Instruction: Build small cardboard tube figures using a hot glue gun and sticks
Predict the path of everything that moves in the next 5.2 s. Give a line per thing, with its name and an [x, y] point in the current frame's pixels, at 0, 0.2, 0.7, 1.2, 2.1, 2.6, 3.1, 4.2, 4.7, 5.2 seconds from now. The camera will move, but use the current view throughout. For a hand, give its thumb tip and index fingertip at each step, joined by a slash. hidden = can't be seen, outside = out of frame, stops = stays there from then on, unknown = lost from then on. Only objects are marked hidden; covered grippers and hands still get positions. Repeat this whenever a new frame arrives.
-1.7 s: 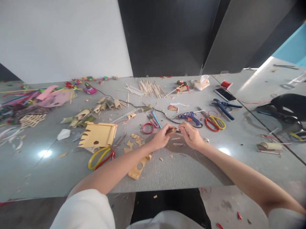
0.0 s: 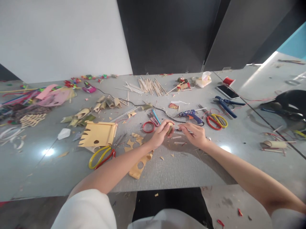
left hand: [170, 124]/[174, 125] [170, 124]/[174, 125] [171, 125]/[174, 126] [170, 124]/[174, 126] [173, 127]/[174, 126] [174, 129]/[175, 127] [176, 131]/[179, 129] [176, 131]/[178, 132] [174, 129]/[176, 131] [169, 122]/[172, 125]
right hand: [183, 129]/[178, 127] [183, 129]/[178, 128] [183, 128]/[178, 128] [183, 128]/[179, 128] [184, 129]/[181, 130] [184, 128]/[181, 130] [184, 128]/[183, 132] [181, 124]/[181, 131] [182, 122]/[183, 130] [177, 130]/[178, 134]

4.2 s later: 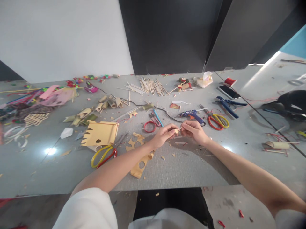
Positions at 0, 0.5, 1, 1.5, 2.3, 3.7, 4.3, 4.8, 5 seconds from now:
small olive cardboard tube: [175, 132] [174, 132] [170, 128] [169, 127] [166, 124] stops
blue hot glue gun: [191, 114] [191, 114] [191, 114] [191, 114] [191, 110] [185, 116] stops
left hand: [177, 130]/[179, 132] [176, 129]/[178, 131] [171, 122]/[173, 125] [170, 121]/[172, 124] [166, 118]/[169, 121] stops
right hand: [182, 124]/[183, 131] [183, 122]/[185, 130] [178, 130]/[179, 134] [190, 116]/[196, 114] [188, 117]/[195, 112] [185, 122]/[187, 119] [187, 121]/[187, 119] stops

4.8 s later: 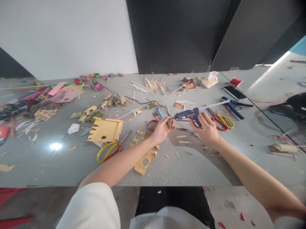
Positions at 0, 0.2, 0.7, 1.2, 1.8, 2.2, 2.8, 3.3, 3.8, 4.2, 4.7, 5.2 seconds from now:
small olive cardboard tube: [170, 123] [170, 123] [170, 123] [170, 123] [169, 123] [169, 123] [170, 124] [171, 124] [177, 127] [178, 127] [178, 127] [172, 122]
blue hot glue gun: [190, 115] [190, 115] [190, 115] [190, 115] [190, 115] [189, 115] [191, 115] [196, 108] [192, 107] [192, 107] [192, 108] [188, 112]
left hand: [170, 116]/[171, 120] [170, 116]/[171, 120] [169, 116]/[171, 120] [169, 116]/[171, 119] [169, 115]/[171, 120] [169, 116]/[171, 120] [169, 116]/[171, 120] [170, 118]/[173, 120] [179, 125]/[181, 128] [181, 126]/[182, 129] [180, 125]/[181, 127] [173, 121]/[172, 122]
right hand: [192, 120]/[192, 118] [192, 120]/[192, 118] [193, 120]/[192, 117] [193, 120]/[192, 117] [193, 121]/[192, 118] [193, 121]/[192, 117] [193, 121]/[195, 122] [192, 116]/[199, 120] [183, 122]/[193, 119] [181, 125]/[192, 119] [184, 121]/[192, 120] [186, 120]/[192, 123]

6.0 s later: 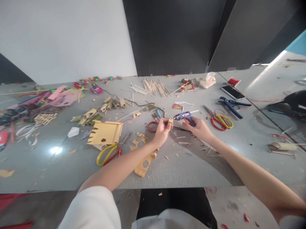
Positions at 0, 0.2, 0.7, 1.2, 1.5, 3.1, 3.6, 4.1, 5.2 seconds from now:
blue hot glue gun: [185, 116] [185, 116] [184, 116] [184, 116] [184, 116] hidden [192, 109] hidden [192, 113]

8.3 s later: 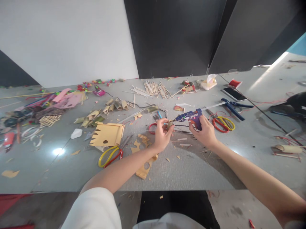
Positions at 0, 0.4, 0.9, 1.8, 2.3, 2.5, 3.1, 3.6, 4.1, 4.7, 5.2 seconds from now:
blue hot glue gun: [191, 116] [191, 116] [191, 116] [192, 116] [192, 115] [192, 115] [195, 111] stops

